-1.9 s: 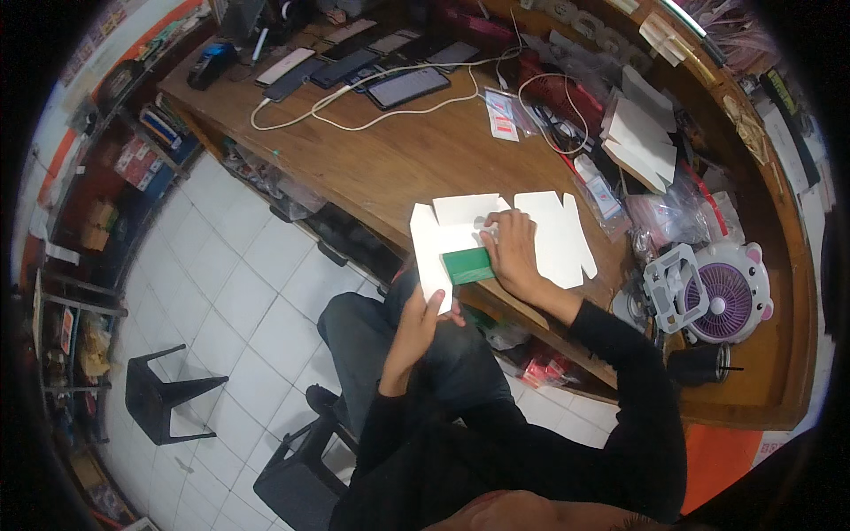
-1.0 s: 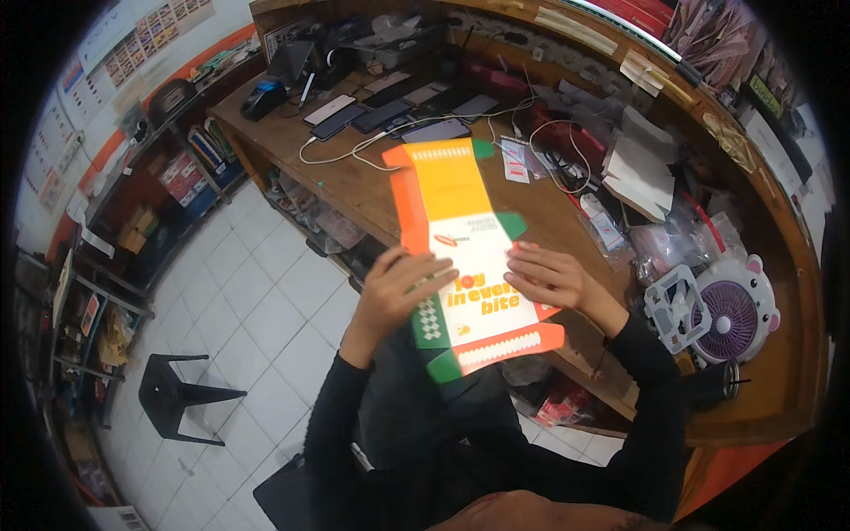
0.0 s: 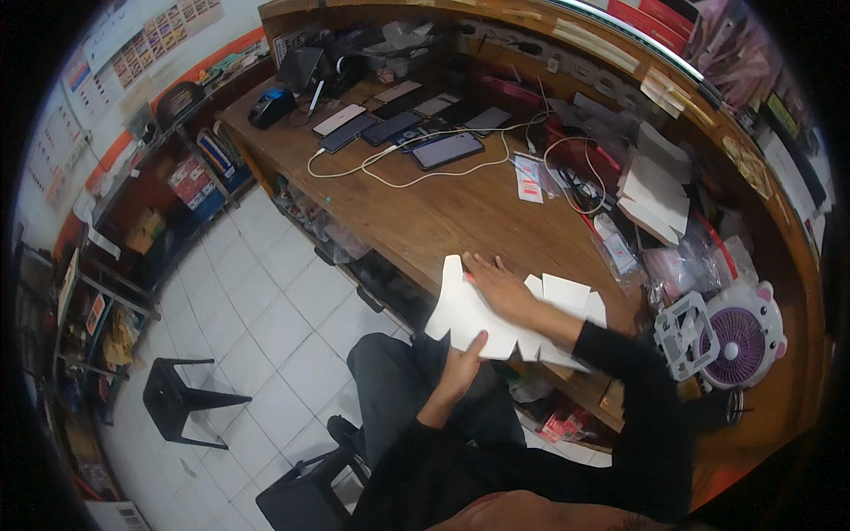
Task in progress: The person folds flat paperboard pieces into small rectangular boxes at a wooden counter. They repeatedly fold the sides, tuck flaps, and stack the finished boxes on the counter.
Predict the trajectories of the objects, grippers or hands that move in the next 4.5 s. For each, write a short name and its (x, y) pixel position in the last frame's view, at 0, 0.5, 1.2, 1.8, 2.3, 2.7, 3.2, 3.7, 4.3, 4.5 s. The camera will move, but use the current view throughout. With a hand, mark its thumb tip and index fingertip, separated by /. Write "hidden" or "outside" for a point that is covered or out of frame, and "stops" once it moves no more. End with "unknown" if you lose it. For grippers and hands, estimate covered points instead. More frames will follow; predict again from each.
printed paperboard box blank: (511, 323) (468, 328) (427, 363) (452, 310) (477, 270) (638, 193) (666, 199) (655, 200) stops
left hand: (484, 332)/(477, 313) (424, 315)/(427, 302) (414, 338)/(412, 296) (469, 306)/(447, 279) (431, 270)/(380, 231) (369, 340)/(353, 314) (357, 358)/(352, 341) (360, 372)/(350, 356) (387, 378)/(370, 361) (385, 376)/(368, 359)
right hand: (474, 297)/(463, 261) (495, 293)/(486, 274) (460, 378)/(441, 344) (489, 340)/(491, 292) (530, 300)/(530, 283) (660, 195)/(661, 188) (683, 206)/(694, 205) (560, 243)/(569, 219) (519, 362)/(511, 364) (512, 346)/(503, 349)

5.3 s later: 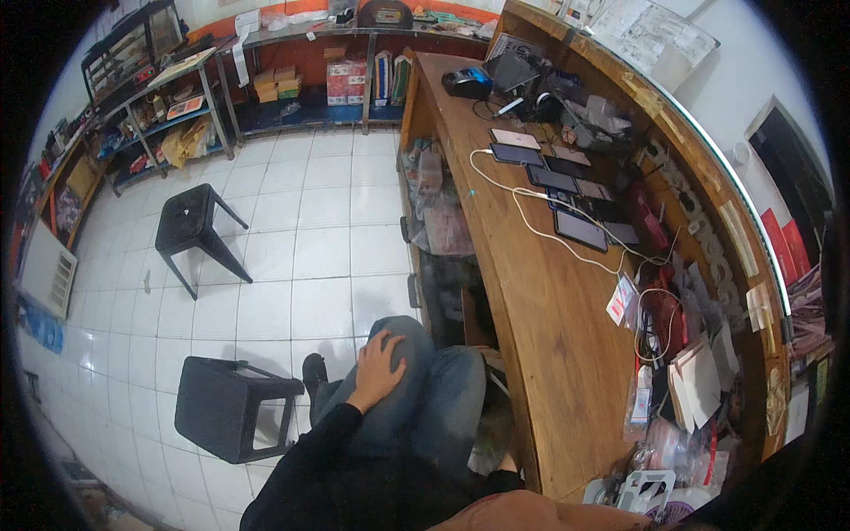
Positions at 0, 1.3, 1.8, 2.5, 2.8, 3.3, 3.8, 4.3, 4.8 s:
stack of flat printed box blanks: hidden (375, 382) (378, 370) (576, 334) (573, 335) (578, 331) (586, 332) stops
left hand: (404, 362)/(400, 338) (298, 307)/(322, 314) (292, 288)/(315, 306) (573, 224)/(569, 226) (584, 227)/(581, 229) (589, 354)/(579, 292) (595, 358)/(581, 296) (594, 358)/(579, 298) (596, 359)/(586, 300)
right hand: (512, 388)/(501, 382) (437, 429)/(422, 429) (423, 431)/(429, 408) (581, 403)/(592, 397) (565, 412)/(584, 398) (557, 433)/(580, 385) (596, 370)/(592, 332) (598, 370)/(593, 332) (605, 372)/(601, 361)

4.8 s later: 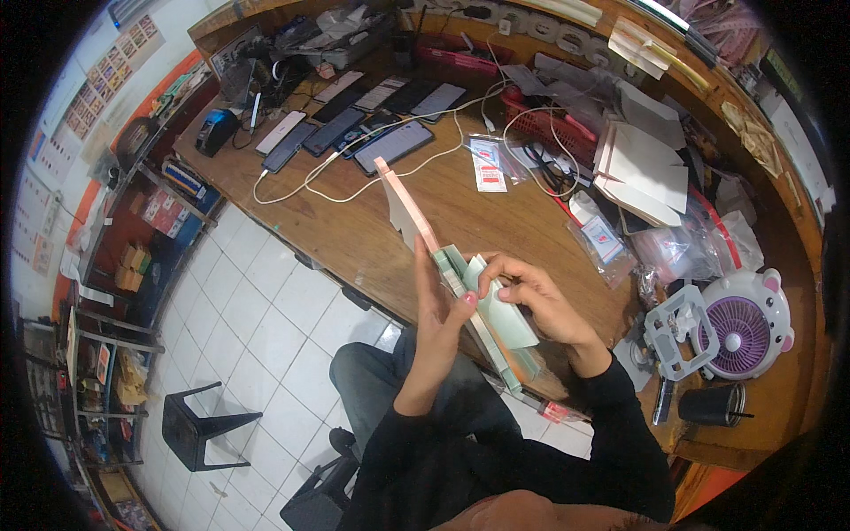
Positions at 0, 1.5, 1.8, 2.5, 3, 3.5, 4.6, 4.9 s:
stack of flat printed box blanks: (449, 273) (449, 279) (449, 277) (449, 278) (449, 278) (450, 277) (387, 305) (353, 226)
right hand: (498, 299)/(483, 292) (486, 320)/(482, 303) (491, 316)/(484, 300) (493, 312)/(485, 299) (485, 320)/(483, 308) (488, 320)/(487, 308) (555, 252)/(556, 225) (548, 278)/(543, 255)

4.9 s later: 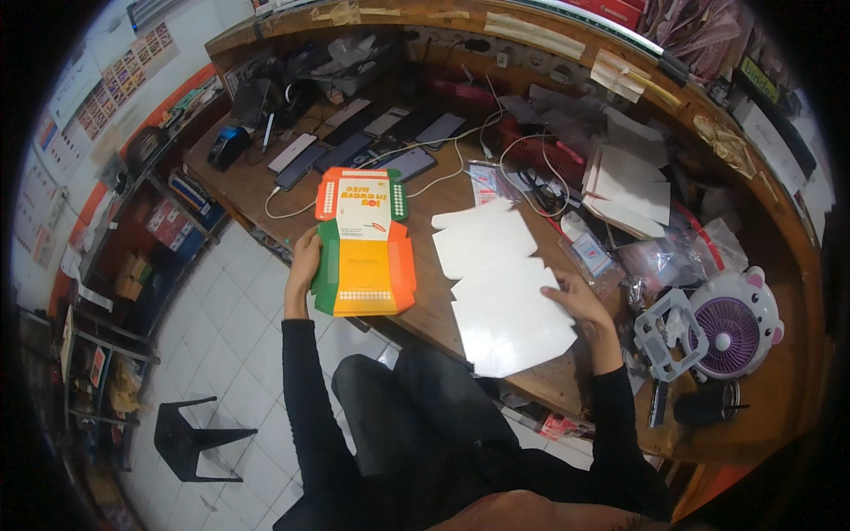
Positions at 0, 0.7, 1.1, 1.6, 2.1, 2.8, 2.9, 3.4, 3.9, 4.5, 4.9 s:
printed paperboard box blank: (502, 285) (551, 263) (507, 290) (505, 279) (513, 279) (544, 283) (534, 264) (508, 272) (520, 296) (519, 288) (526, 285)
left hand: (321, 242)/(323, 230) (479, 286)/(478, 273) (474, 302)/(466, 286) (505, 288)/(502, 254) (510, 299)/(504, 259) (427, 274)/(432, 264) (465, 284)/(471, 267) (488, 305)/(465, 265) (482, 339)/(483, 323) (482, 311)/(475, 273) (549, 290)/(545, 247)
right hand: (544, 292)/(540, 272) (562, 297)/(577, 275) (496, 386)/(494, 354) (497, 323)/(495, 314) (511, 317)/(515, 301) (561, 307)/(543, 287) (621, 318)/(595, 282) (547, 309)/(541, 298) (537, 346)/(530, 325) (531, 335)/(530, 306) (533, 330)/(535, 305)

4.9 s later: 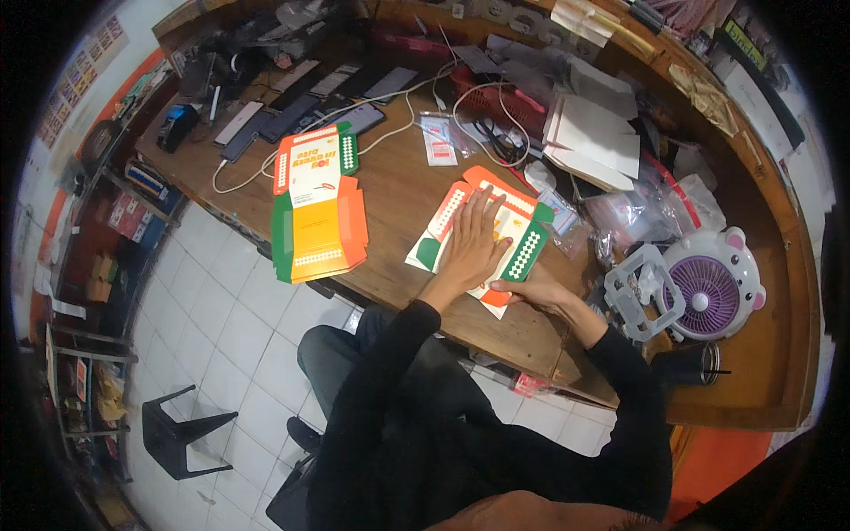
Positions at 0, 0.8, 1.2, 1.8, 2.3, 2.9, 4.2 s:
printed paperboard box blank: (483, 239) (421, 300) (424, 293) (423, 300) (415, 295) (458, 307) (462, 273)
left hand: (508, 243)/(502, 197) (419, 328)/(419, 321) (428, 325)/(430, 315) (432, 334)/(426, 325) (423, 319)/(431, 312) (407, 343)/(409, 333) (417, 326)/(424, 325)
right hand: (494, 286)/(496, 259) (496, 328)/(487, 315) (471, 335)/(463, 319) (449, 295)/(443, 282) (458, 326)/(459, 304) (435, 343)/(427, 320) (450, 238)/(451, 232)

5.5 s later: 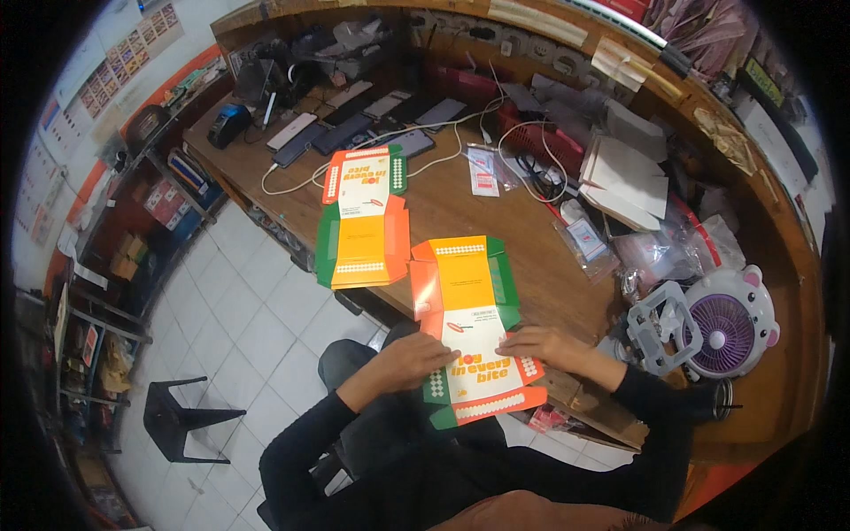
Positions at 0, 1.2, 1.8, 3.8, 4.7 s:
printed paperboard box blank: (473, 332) (502, 329) (472, 323) (437, 387) (413, 410)
left hand: (434, 367)/(456, 349) (464, 344)/(476, 354) (433, 346)/(437, 332) (418, 361)/(416, 337) (396, 347)/(392, 359)
right hand: (522, 354)/(504, 344) (475, 293)/(467, 265) (477, 287)/(473, 260) (448, 358)/(441, 347) (430, 403)/(411, 382)

